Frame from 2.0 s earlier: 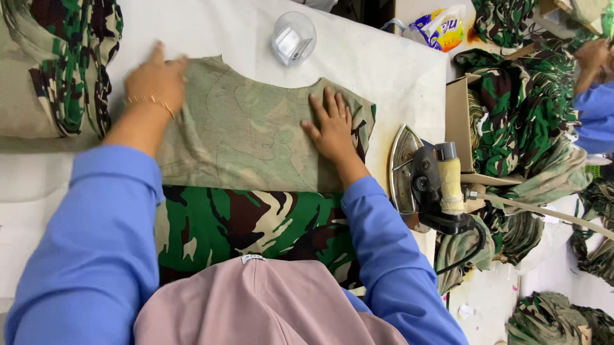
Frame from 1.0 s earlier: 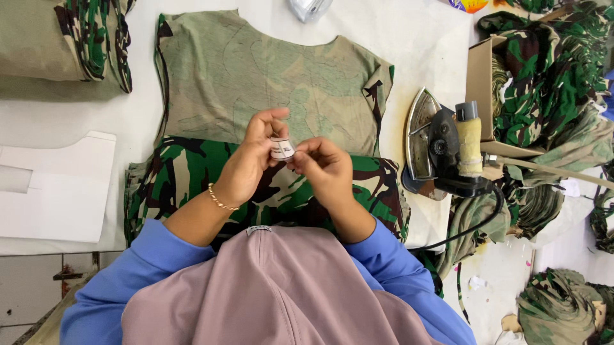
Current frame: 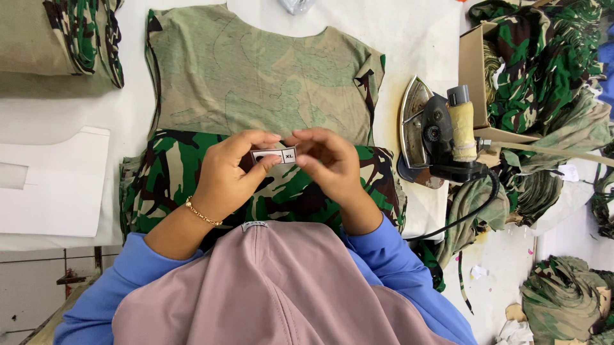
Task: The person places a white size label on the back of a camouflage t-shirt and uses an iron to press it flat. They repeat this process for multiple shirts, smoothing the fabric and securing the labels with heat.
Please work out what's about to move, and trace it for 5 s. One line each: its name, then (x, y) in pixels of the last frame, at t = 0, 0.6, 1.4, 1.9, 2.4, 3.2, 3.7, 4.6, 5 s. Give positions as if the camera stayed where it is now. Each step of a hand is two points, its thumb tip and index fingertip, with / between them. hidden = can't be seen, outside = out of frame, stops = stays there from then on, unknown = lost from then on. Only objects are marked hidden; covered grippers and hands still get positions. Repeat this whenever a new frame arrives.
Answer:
steam iron: (439, 130) (439, 130) (439, 130) (439, 130) (439, 130) (439, 130) (439, 130) (412, 115) (300, 50)
white size label: (274, 155) (286, 167) (294, 140) (302, 82) (291, 62) (286, 62) stops
left hand: (281, 156)/(277, 140) (283, 154)/(286, 148) (257, 135)/(269, 128) (293, 77)/(294, 72) (278, 77)/(273, 54) (272, 73)/(272, 53) (273, 73)/(273, 53) (166, 128)/(165, 116) (221, 126)/(223, 116)
right hand: (290, 159)/(292, 133) (299, 148)/(292, 146) (300, 137)/(304, 118) (316, 65)/(305, 57) (293, 77)/(294, 54) (288, 71)/(292, 56) (290, 74)/(291, 55) (421, 90)/(429, 87) (279, 5)/(301, 12)

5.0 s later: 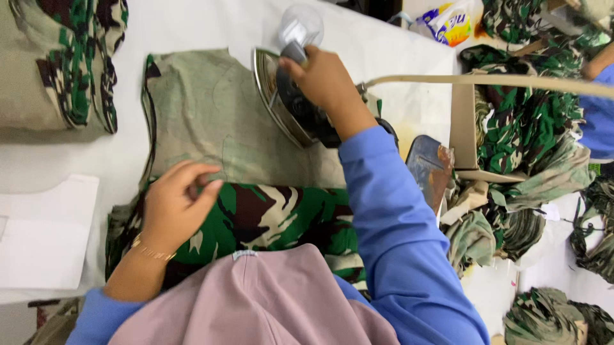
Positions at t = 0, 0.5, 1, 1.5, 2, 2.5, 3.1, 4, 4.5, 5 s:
steam iron: (299, 101) (414, 158) (440, 183) stops
camouflage t-shirt panel: (264, 218) (264, 218) (264, 218) (263, 214) (272, 214) (273, 143) (268, 132) stops
left hand: (217, 183)/(219, 173) (199, 214)/(203, 203) (266, 245)/(264, 237) (258, 244)/(256, 242) (170, 232)/(179, 221) (213, 105)/(207, 100) (214, 61)/(190, 71) (262, 113)/(272, 108) (191, 90)/(198, 89) (251, 121)/(261, 109)
right hand: (281, 60)/(302, 63) (414, 116)/(439, 122) (365, 198)/(375, 173) (295, 228)/(300, 230) (388, 234)/(368, 220) (331, 123)/(344, 124) (335, 88)/(342, 86) (283, 131)/(278, 112) (294, 177)/(302, 148) (311, 109)/(321, 81)

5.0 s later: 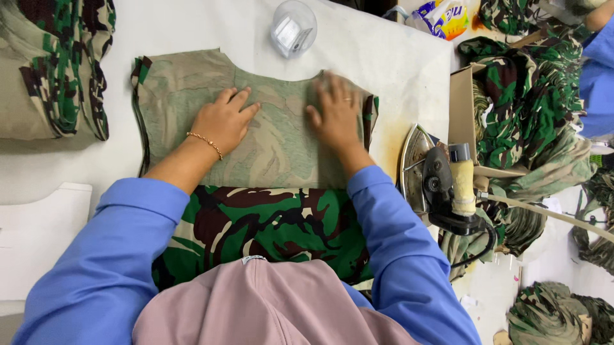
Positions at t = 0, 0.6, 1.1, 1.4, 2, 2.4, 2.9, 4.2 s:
steam iron: (438, 180) (438, 180) (438, 180) (438, 180) (438, 180) (438, 180) (438, 180) (401, 153)
white size label: hidden (253, 141) (277, 140) (270, 115) (271, 105) (275, 104) stops
left hand: (246, 122)/(255, 110) (250, 140)/(266, 95) (267, 136)/(262, 129) (261, 119)/(253, 101) (258, 117)/(257, 100) (260, 115)/(261, 98) (231, 135)/(231, 121) (229, 165)/(223, 150)
right hand: (306, 108)/(315, 80) (262, 149)/(263, 133) (297, 132)/(289, 119) (280, 113)/(282, 109) (278, 115)/(283, 96) (280, 112)/(283, 97) (411, 124)/(430, 104) (401, 102)/(424, 104)

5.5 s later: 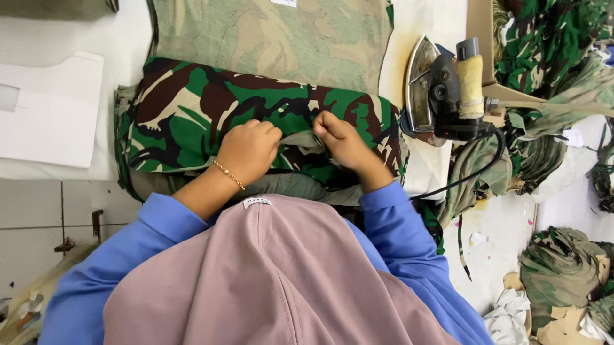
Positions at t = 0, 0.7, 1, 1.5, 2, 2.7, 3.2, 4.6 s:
camouflage t-shirt panel: (267, 115) (277, 29) (264, 123) (267, 124) (273, 129) (272, 42) (273, 31) (273, 8)
left hand: (276, 145)/(275, 142) outside (173, 148)/(191, 155) (283, 165)/(285, 147) (206, 151)/(207, 149) outside outside (264, 74)/(267, 82)
right hand: (315, 129)/(316, 133) (407, 32)/(408, 32) (381, 157)/(381, 154) (364, 162)/(371, 162) (382, 158)/(384, 152) (334, 20)/(347, 18) outside (319, 80)/(312, 72)

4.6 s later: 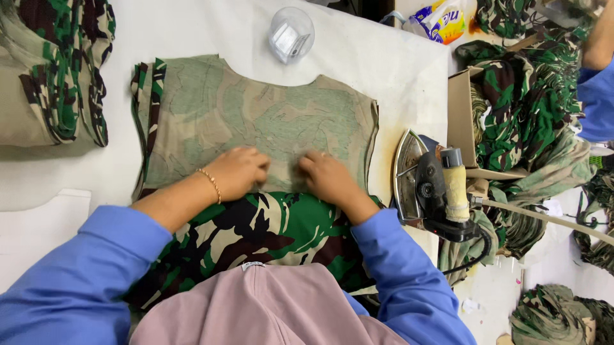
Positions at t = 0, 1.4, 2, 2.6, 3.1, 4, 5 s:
bunch of white size labels: hidden hidden (285, 46) (267, 136) (269, 190) (285, 251) (295, 267)
left hand: (255, 181)/(257, 187) (257, 126)/(257, 96) (258, 126)/(258, 96) (248, 114)/(274, 100) (258, 171)/(280, 153) (295, 235)/(289, 224) (299, 248)/(299, 243)
right hand: (310, 179)/(303, 170) (302, 46)/(296, 32) (299, 40)/(294, 38) (281, 138)/(285, 125) (283, 190)/(281, 185) (315, 245)/(315, 236) (317, 269)/(319, 276)

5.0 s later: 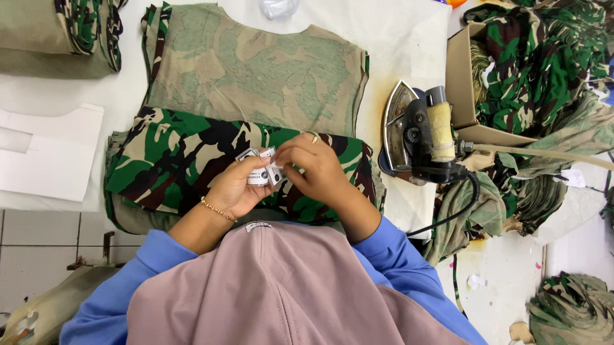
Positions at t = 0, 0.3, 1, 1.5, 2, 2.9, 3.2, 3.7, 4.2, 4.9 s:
steam iron: (422, 132) (422, 132) (422, 132) (422, 132) (422, 132) (351, 83) (272, 55) (400, 112) (418, 128) (418, 128)
white size label: hidden (272, 130) (264, 54) stops
bunch of white size labels: (261, 167) (243, 141) (246, 58) (252, 54) (236, 43) (171, 128) (183, 136) (174, 132) (174, 140) hidden
camouflage t-shirt panel: (245, 168) (245, 168) (245, 168) (245, 168) (245, 168) (245, 168) (245, 168) (245, 168) (245, 168) (240, 151)
left hand: (270, 157)/(272, 156) (252, 136)/(253, 130) (251, 64)/(249, 50) (254, 60)/(251, 51) (242, 49)/(240, 35) (171, 119)/(178, 112) (183, 126)/(190, 113) (164, 122)/(179, 102) (181, 129)/(171, 117) (236, 175)/(234, 174)
right hand: (276, 162)/(276, 165) (284, 128)/(285, 124) (268, 60)/(269, 43) (271, 60)/(275, 47) (276, 54)/(284, 43) (348, 57)/(367, 50) (259, 27)/(276, 26) (402, 69)/(419, 84) (327, 128)/(338, 115) (265, 163)/(268, 171)

